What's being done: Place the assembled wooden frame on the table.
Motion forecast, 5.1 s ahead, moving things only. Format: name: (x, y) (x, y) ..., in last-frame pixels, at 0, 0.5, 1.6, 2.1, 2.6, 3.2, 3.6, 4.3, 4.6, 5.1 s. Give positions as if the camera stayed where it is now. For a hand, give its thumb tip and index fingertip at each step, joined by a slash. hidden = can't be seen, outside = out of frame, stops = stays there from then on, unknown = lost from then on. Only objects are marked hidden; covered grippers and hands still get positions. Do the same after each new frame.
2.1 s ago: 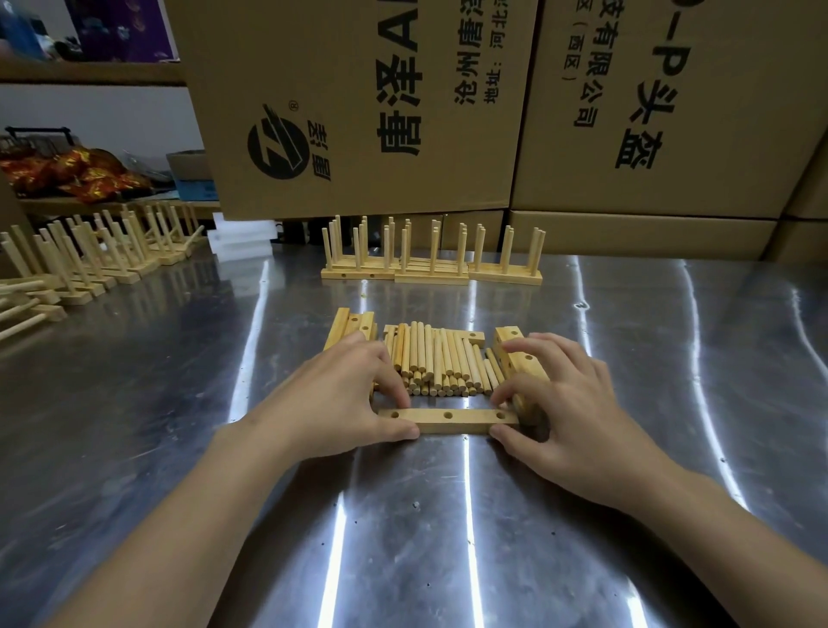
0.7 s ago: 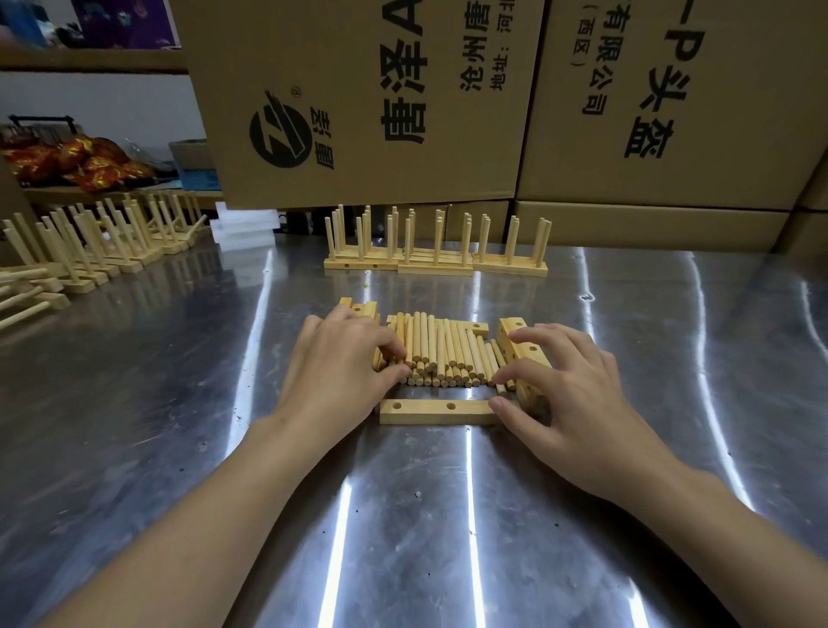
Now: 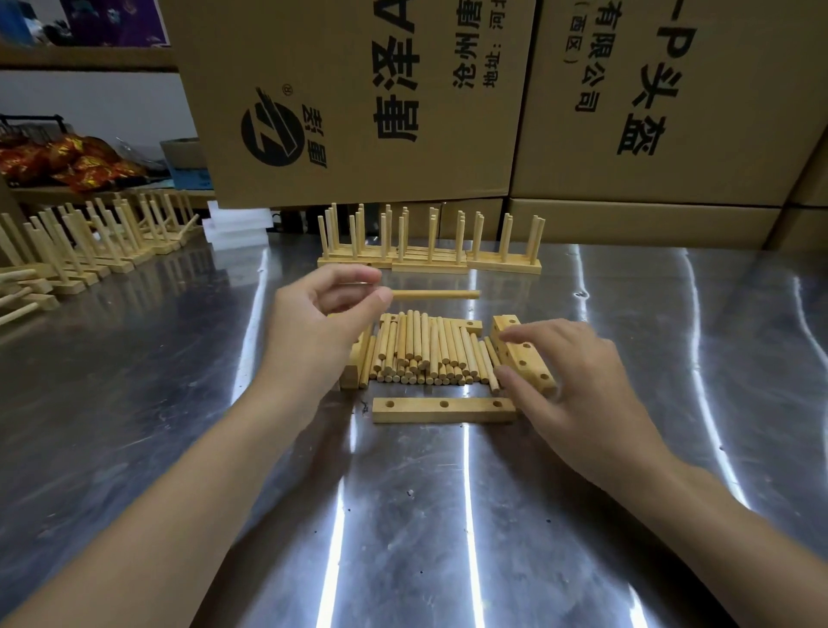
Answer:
wooden board with three holes: (444, 409) (444, 409) (444, 409) (446, 410) (417, 384) (429, 390) (431, 396) (431, 401) (434, 402) (437, 409)
round wooden stick: (430, 294) (468, 330) (499, 351) (510, 344) (525, 350) (516, 354) (516, 356) (520, 356) (527, 369) (531, 383)
left hand: (385, 295)/(381, 278) (421, 334)/(416, 301) (479, 404)/(490, 373) (426, 414)/(408, 389) (426, 312)/(443, 310) (445, 329)/(470, 317) (453, 334)/(465, 315) (466, 336)/(467, 314) (469, 335)/(472, 316) (478, 344)/(483, 334)
right hand: (499, 369)/(496, 340) (513, 349)/(517, 332) (504, 351)/(491, 354) (512, 347)/(509, 343) (521, 354)/(525, 354) (513, 359)/(505, 341) (505, 362)/(498, 337) (506, 344)/(499, 389) (509, 348)/(513, 387) (506, 345)/(506, 399)

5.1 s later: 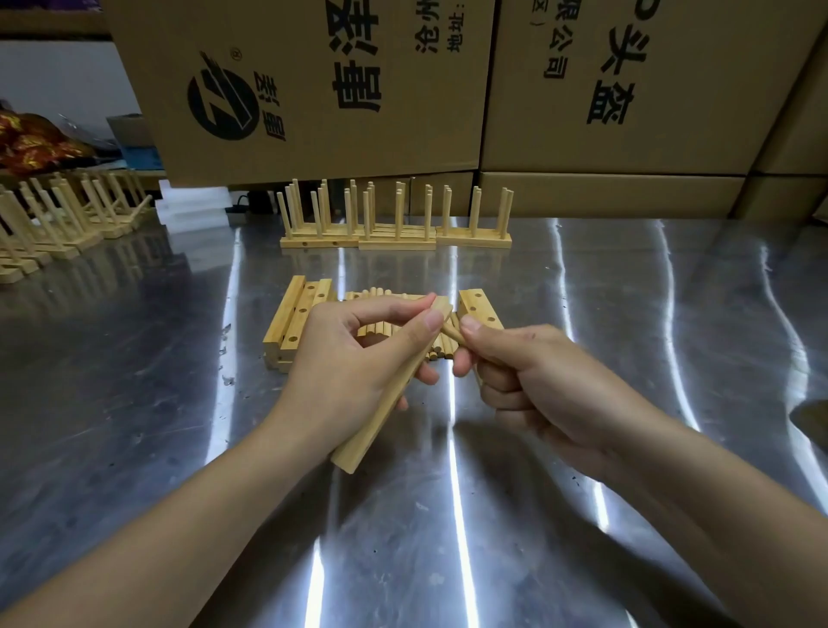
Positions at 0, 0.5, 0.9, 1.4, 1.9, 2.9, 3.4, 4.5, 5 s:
wooden board with three holes: (393, 385) (394, 379) (391, 378) (389, 376) (364, 374) (366, 389) (354, 380) (335, 374) (315, 330)
round wooden stick: (489, 354) (491, 346) (489, 349) (482, 354) (463, 377) (464, 404) (442, 390) (436, 384) (410, 281)
left hand: (432, 316)/(439, 306) (429, 307)/(441, 303) (437, 307)/(446, 297) (432, 312)/(441, 293) (421, 323)/(439, 307) (428, 351)/(443, 337) (415, 338)/(428, 324) (404, 329)/(425, 313) (338, 257)/(353, 245)
right hand: (464, 316)/(463, 371) (462, 319)/(495, 374) (462, 314)/(470, 380) (461, 316)/(454, 392) (441, 326)/(485, 383) (410, 447)/(452, 433) (411, 362)/(413, 416) (415, 350)/(450, 398) (431, 340)/(433, 361)

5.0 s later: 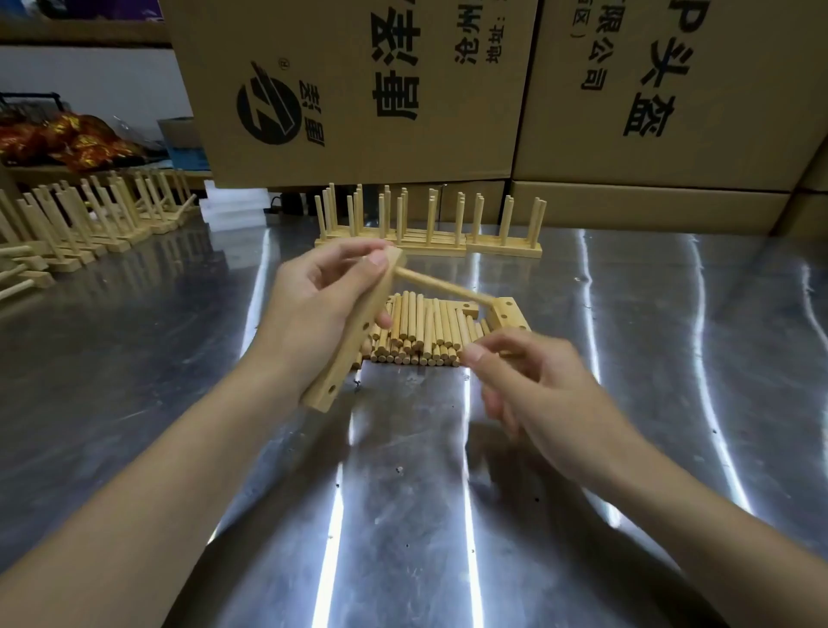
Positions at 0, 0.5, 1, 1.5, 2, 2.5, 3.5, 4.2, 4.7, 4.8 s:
wooden board with three holes: (354, 329) (346, 326) (350, 329) (349, 329) (371, 339) (393, 351) (389, 349) (412, 364) (430, 334) (444, 314)
round wooden stick: (446, 286) (408, 252) (415, 259) (417, 262) (431, 259) (461, 278) (462, 281) (494, 315) (520, 293) (538, 281)
round wooden stick: hidden (490, 343) (490, 343) (495, 354) (468, 329) (454, 326) (452, 329) (474, 373) (491, 360) (500, 348)
left hand: (379, 260)/(393, 249) (341, 259)/(364, 244) (348, 260)/(369, 246) (348, 261)/(369, 247) (374, 274)/(394, 265) (397, 285)/(419, 275) (405, 282)/(424, 276) (428, 287)/(448, 273) (443, 274)/(466, 265) (437, 277)/(462, 302)
right hand: (466, 344)/(466, 365) (501, 379)/(491, 348) (499, 376)/(488, 355) (496, 380)/(512, 390) (517, 318)/(517, 311) (516, 322)/(511, 312) (510, 324)/(505, 316) (455, 367)/(457, 385) (469, 340)/(451, 385) (476, 339)/(460, 368)

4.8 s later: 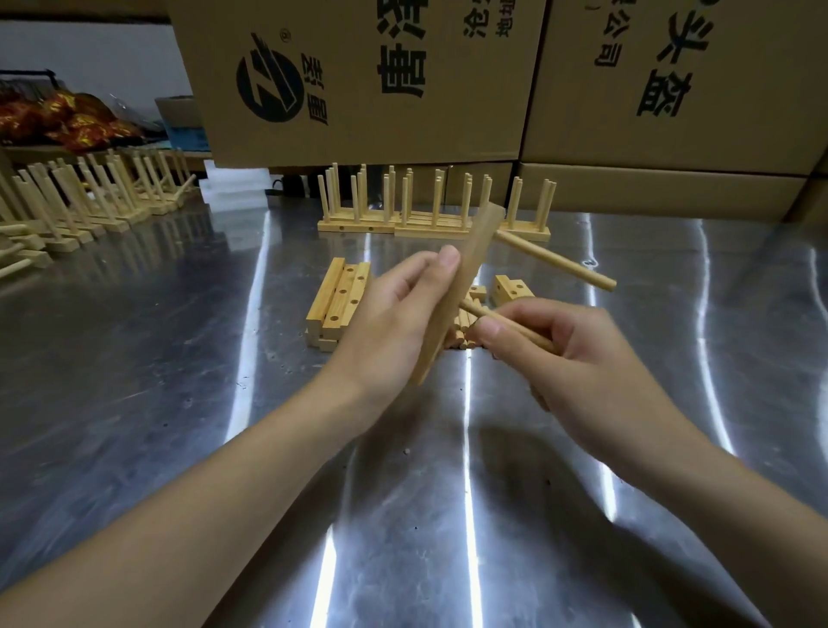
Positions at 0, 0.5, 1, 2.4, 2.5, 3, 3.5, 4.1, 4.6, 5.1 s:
wooden board with three holes: (455, 294) (450, 321) (459, 300) (361, 280) (356, 275) (351, 272) (347, 272) (389, 290) (382, 286) (412, 302)
round wooden stick: (555, 259) (534, 279) (549, 284) (391, 187) (382, 184) (379, 178) (360, 178) (436, 213) (431, 209) (465, 224)
round wooden stick: (515, 329) (511, 343) (508, 354) (397, 242) (387, 238) (390, 233) (374, 225) (443, 264) (438, 264) (472, 279)
round wooden stick: hidden hidden hidden hidden hidden hidden (437, 261) (457, 321) (455, 330) (493, 325)
left hand: (449, 255)/(474, 282) (450, 269)/(454, 324) (451, 264)/(462, 307) (332, 243)/(376, 272) (327, 241)/(370, 268) (320, 235)/(362, 259) (317, 244)/(363, 259) (364, 247)/(404, 270) (353, 243)/(393, 260) (386, 254)/(420, 269)
right hand: (490, 319)/(473, 349) (488, 330)/(490, 364) (480, 328)/(500, 367) (489, 361)/(485, 340) (483, 361)/(479, 340) (402, 331)/(408, 287) (484, 248)/(472, 236) (514, 315)/(502, 290) (504, 328)/(496, 326) (493, 330)/(472, 329)

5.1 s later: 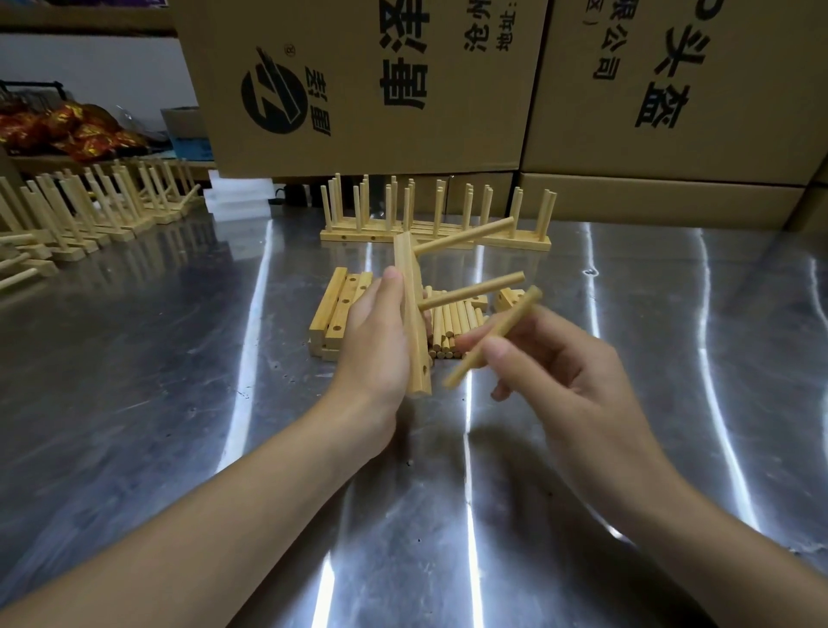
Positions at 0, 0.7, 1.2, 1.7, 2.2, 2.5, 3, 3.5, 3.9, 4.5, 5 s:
wooden board with three holes: (413, 312) (432, 318) (444, 305) (443, 322) (434, 308) (433, 319) (440, 321) (447, 327) (457, 331) (394, 304) (457, 339)
round wooden stick: (464, 236) (505, 262) (531, 259) (520, 280) (499, 256) (496, 273) (496, 275) (501, 286) (518, 289) (445, 238) (539, 274)
round wooden stick: (472, 290) (498, 323) (509, 330) (504, 343) (488, 320) (486, 334) (489, 336) (494, 347) (506, 353) (451, 298) (525, 348)
round wooden stick: (493, 337) (485, 399) (485, 403) (486, 412) (479, 396) (477, 404) (486, 409) (487, 424) (477, 401) (463, 366) (517, 431)
left hand: (387, 265)/(421, 280) (418, 264)/(457, 292) (428, 259)/(464, 295) (444, 271)/(474, 315) (431, 257)/(453, 299) (428, 264)/(449, 306) (443, 265)/(458, 310) (448, 273)/(456, 326) (457, 273)/(463, 326) (377, 254)/(410, 296) (456, 278)/(486, 331)
right hand: (492, 342)/(472, 340) (456, 398)/(458, 413) (449, 408)/(445, 436) (449, 394)/(468, 448) (449, 383)/(455, 416) (438, 400)/(469, 428) (431, 425)/(476, 431) (482, 431)/(484, 442) (469, 429)/(483, 441) (476, 366)/(491, 363) (580, 291)/(498, 300)

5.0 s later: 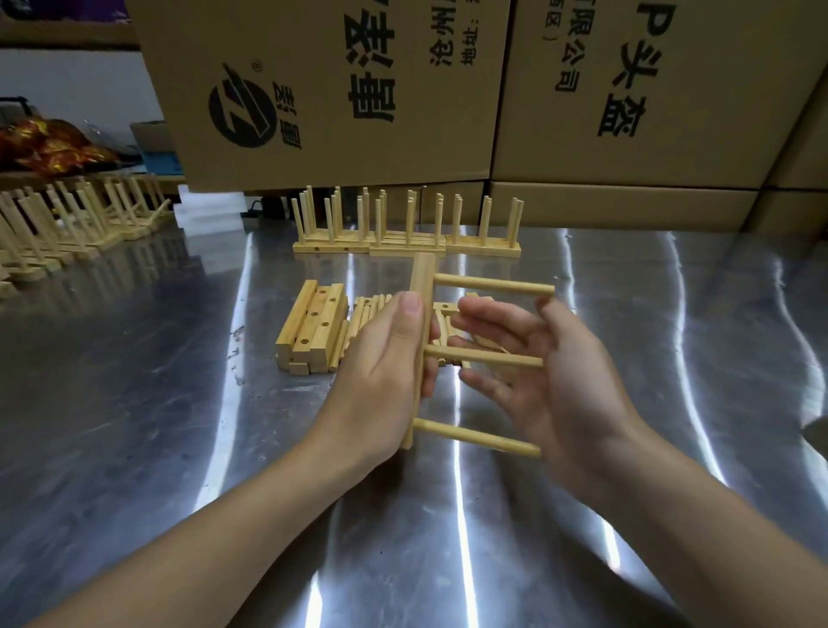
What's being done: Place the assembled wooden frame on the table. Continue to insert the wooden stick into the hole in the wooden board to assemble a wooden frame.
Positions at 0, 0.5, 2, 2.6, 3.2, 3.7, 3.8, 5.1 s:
wooden board with three holes: (418, 350) (426, 356) (432, 377) (447, 397) (385, 333) (408, 310) (418, 304) (486, 253)
round wooden stick: (494, 284) (510, 298) (539, 360) (548, 372) (422, 257) (385, 231) (382, 227) (459, 223)
round wooden stick: (484, 356) (485, 374) (496, 429) (513, 444) (439, 310) (436, 261) (438, 251) (490, 225)
round wooden stick: (477, 438) (484, 461) (450, 509) (466, 529) (461, 373) (491, 292) (499, 271) (521, 226)
left hand: (414, 290)/(447, 341) (423, 295)/(451, 354) (474, 327)/(464, 373) (486, 338)/(468, 398) (366, 274)/(406, 299) (367, 273)/(369, 255) (369, 271)/(372, 253) (492, 348)/(502, 335)
right hand: (538, 298)/(462, 309) (506, 314)/(436, 323) (620, 230)/(474, 287) (624, 240)/(478, 313) (485, 344)/(462, 330) (463, 352)/(460, 339) (469, 327)/(468, 323) (526, 233)/(535, 256)

